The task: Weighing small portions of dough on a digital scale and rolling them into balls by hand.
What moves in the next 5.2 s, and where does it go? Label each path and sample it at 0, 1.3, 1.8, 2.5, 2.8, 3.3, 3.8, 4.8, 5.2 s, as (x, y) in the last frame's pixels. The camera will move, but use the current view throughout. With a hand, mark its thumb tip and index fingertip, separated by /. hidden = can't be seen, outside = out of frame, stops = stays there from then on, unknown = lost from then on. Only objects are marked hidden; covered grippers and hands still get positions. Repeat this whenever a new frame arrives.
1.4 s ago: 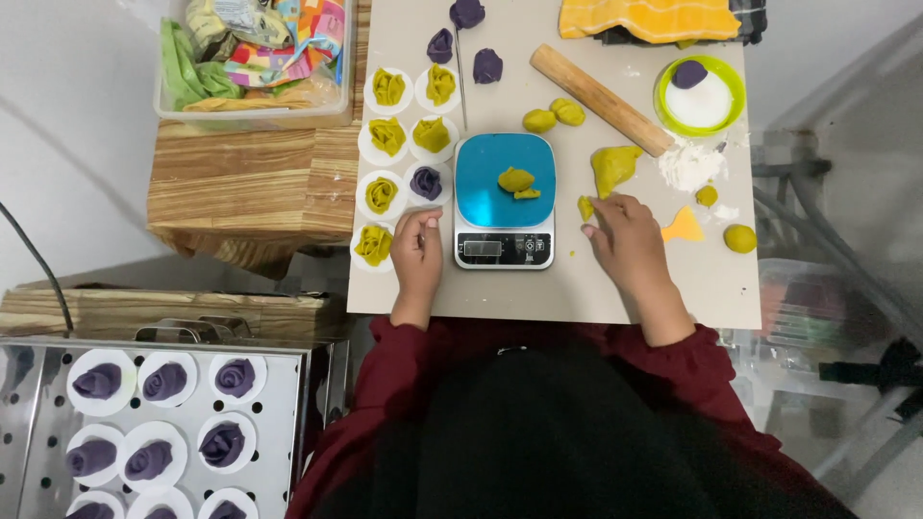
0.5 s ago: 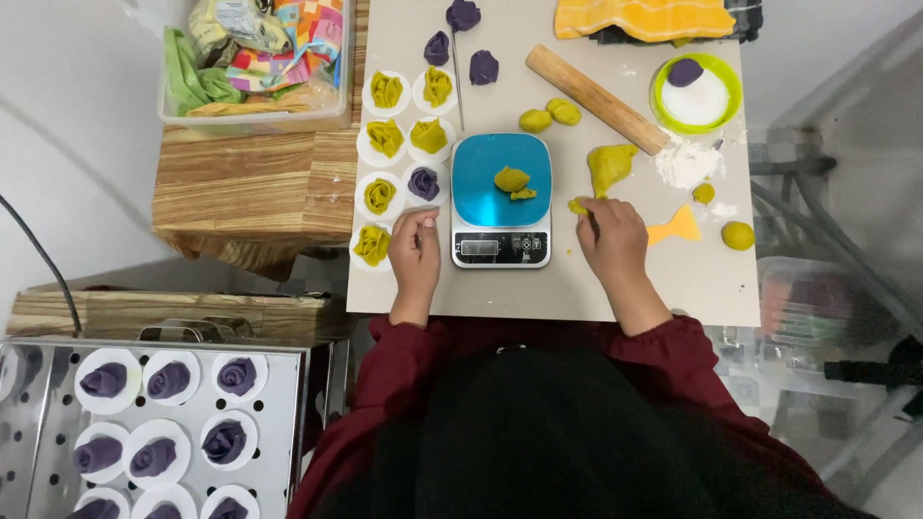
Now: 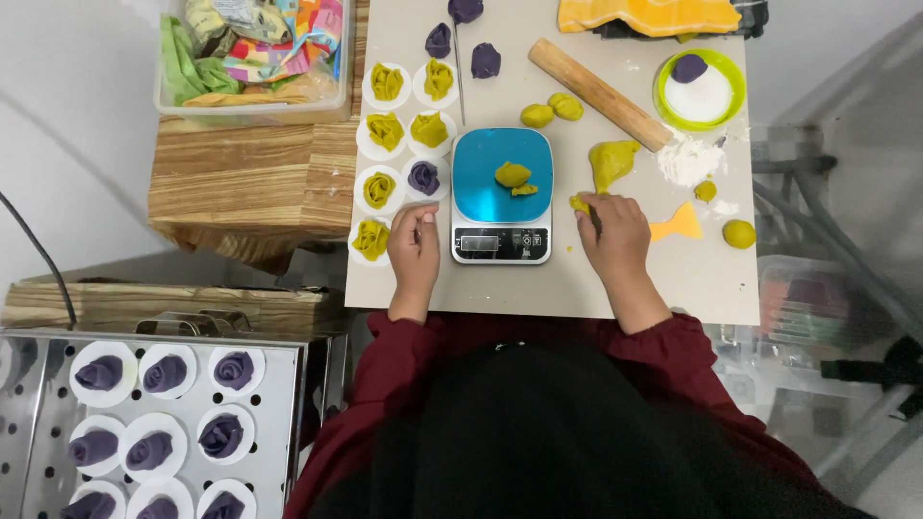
digital scale with blue top: (502, 195) (502, 195) (502, 195) (502, 195) (502, 195) (502, 195) (501, 195) (281, 155) (258, 175)
yellow dough ball: (513, 176) (562, 250) (579, 244) (603, 236) (595, 228) (581, 215) (564, 223) (560, 234) (561, 231)
left hand: (425, 213)/(437, 208) (426, 209)/(438, 204) (428, 209)/(440, 206) (425, 213)/(437, 208) (426, 213)/(438, 208) (429, 212)/(441, 208) (455, 208)/(450, 214) (247, 213)/(243, 210) (268, 204)/(262, 216)
right hand: (581, 213)/(583, 201) (534, 249)/(528, 227) (518, 266)/(522, 250) (577, 225)/(573, 225) (604, 208)/(590, 251) (578, 215)/(578, 197) (555, 226)/(558, 202) (552, 236)/(554, 201) (551, 232)/(557, 199)

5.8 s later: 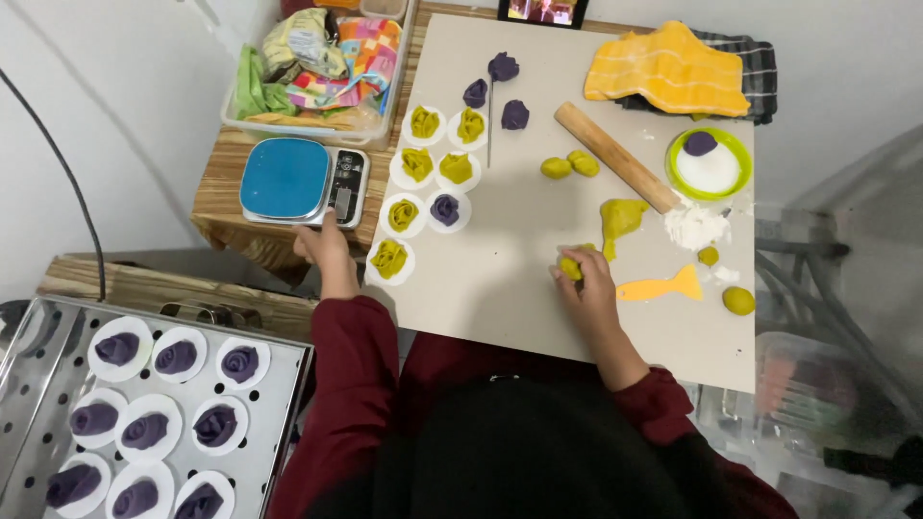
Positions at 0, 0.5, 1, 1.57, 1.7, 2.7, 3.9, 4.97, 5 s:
yellow dough ball: (570, 267) hidden hidden (536, 183) stops
large yellow dough lump: (620, 219) (620, 219) (620, 219) (620, 219) (620, 219) (620, 219) (591, 221) (512, 266) (512, 266)
left hand: (331, 211)/(293, 223) (370, 214)/(333, 208) (489, 240)/(493, 226) (484, 234)/(489, 226) (486, 234)/(492, 227) (492, 238)/(497, 232) (494, 243)/(498, 237) (531, 268)/(521, 253) (531, 268)/(521, 253)
right hand: (556, 268)/(565, 249) (542, 266)/(536, 262) (529, 239)/(543, 268) (547, 185)/(549, 162) (546, 185)/(552, 157) (580, 277)/(578, 261) (598, 239)/(604, 211) (521, 269)/(525, 263) (521, 270)/(525, 264)

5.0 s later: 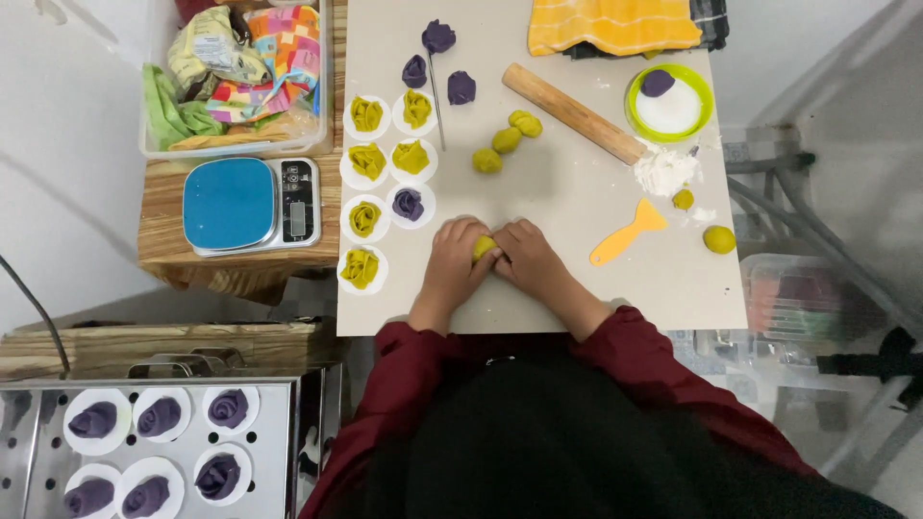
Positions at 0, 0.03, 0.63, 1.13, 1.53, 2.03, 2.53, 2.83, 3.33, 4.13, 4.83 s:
yellow dough portion: hidden hidden hidden hidden hidden hidden (554, 243) (561, 231) (564, 210) (509, 246) (584, 215)
left hand: (501, 249)/(489, 235) (501, 250)/(489, 235) (503, 257)/(492, 236) (502, 259)/(490, 242) (504, 256)/(490, 244) (493, 249)/(477, 244) (497, 251)/(480, 248) (496, 251)/(481, 246) (497, 254)/(482, 245) (500, 255)/(495, 233) (479, 263)/(480, 236)
right hand: (491, 251)/(495, 244) (492, 252)/(496, 245) (484, 262)/(495, 248) (486, 257)/(499, 252) (494, 248)/(507, 239) (532, 232)/(519, 232) (523, 232)/(542, 251) (535, 226)/(538, 226) (562, 211)/(559, 196) (495, 248)/(494, 235) (596, 177)/(583, 211)

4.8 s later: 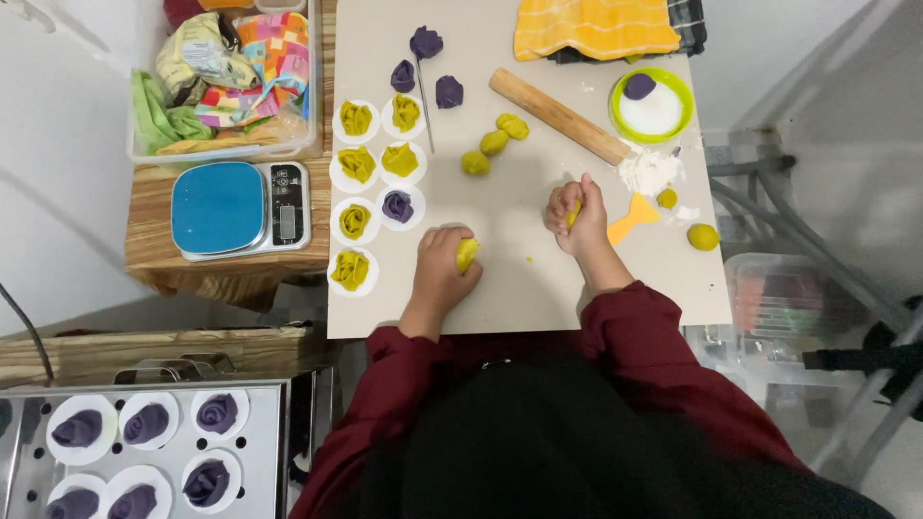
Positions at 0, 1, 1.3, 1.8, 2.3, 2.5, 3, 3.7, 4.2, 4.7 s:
yellow dough portion: (573, 213) (511, 203) (504, 191) (488, 204) stops
left hand: (469, 262)/(470, 235) (471, 257)/(473, 233) (472, 257)/(473, 234) (477, 244)/(468, 235) stops
right hand: (583, 176)/(571, 209) (506, 213)/(502, 187) (500, 206)/(505, 164) (506, 213)/(505, 203) (515, 212)/(514, 218) (520, 203)/(513, 196) (529, 178)/(525, 164) (527, 197)/(527, 192) (508, 207)/(502, 199) (525, 249)/(519, 248)

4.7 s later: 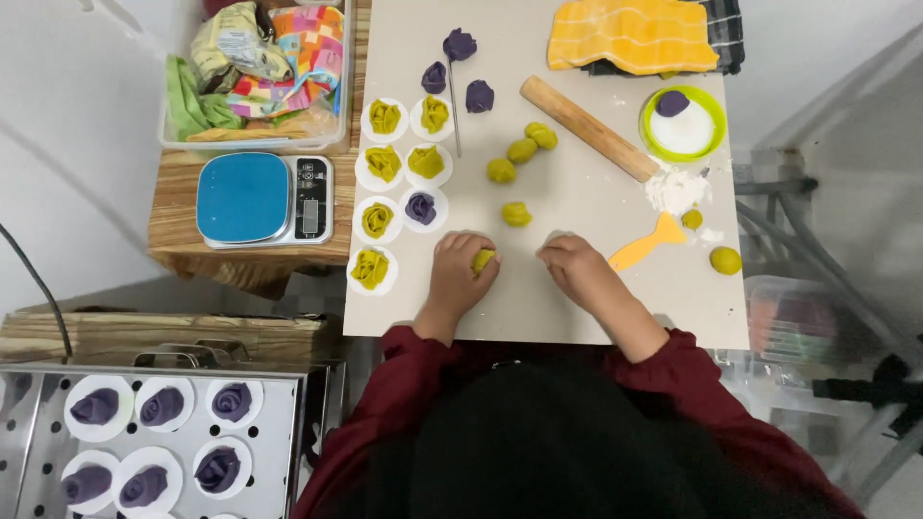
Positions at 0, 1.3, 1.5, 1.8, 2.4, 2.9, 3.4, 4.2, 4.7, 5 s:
yellow dough portion: (515, 213) (518, 211) (575, 189) (570, 190) hidden hidden hidden hidden hidden (530, 221)
left hand: (498, 255)/(493, 249) (490, 254)/(498, 243) (490, 255)/(496, 241) (490, 257)/(496, 243) (493, 254)/(494, 243) (494, 254)/(494, 238) (499, 255)/(493, 235) (491, 252)/(484, 232) stops
right hand: (546, 262)/(541, 260) (516, 217)/(510, 202) (566, 197)/(565, 181) (559, 194)/(561, 179) (627, 201)/(596, 239) (500, 235)/(513, 192) (504, 208)/(512, 178) (526, 245)/(545, 255) (498, 204)/(529, 181) (511, 215)/(529, 221)

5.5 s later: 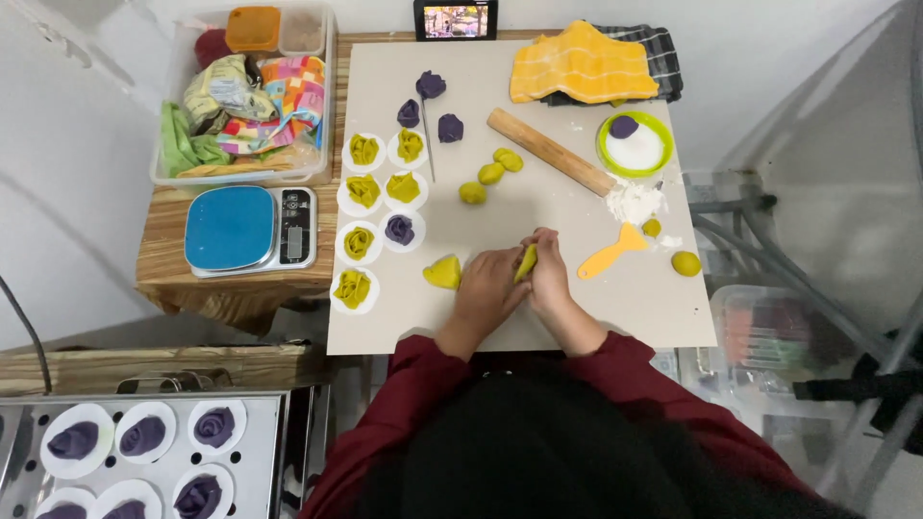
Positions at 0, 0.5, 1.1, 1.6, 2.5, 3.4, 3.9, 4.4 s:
yellow dough portion: (526, 261) (521, 262) (500, 263) (498, 269) (507, 262) stops
left hand: (532, 280)/(521, 252) (522, 269)/(518, 260) (505, 266)/(503, 265) (507, 265)/(497, 263) (516, 267)/(503, 234) (498, 260)/(494, 226) (510, 255)/(503, 233) (517, 259)/(516, 244)
right hand: (555, 233)/(537, 239) (605, 286)/(585, 273) (597, 289)/(598, 283) (504, 283)/(500, 280) (519, 270)/(502, 258) (507, 255)/(507, 246) (517, 250)/(502, 238) (512, 257)/(513, 259)

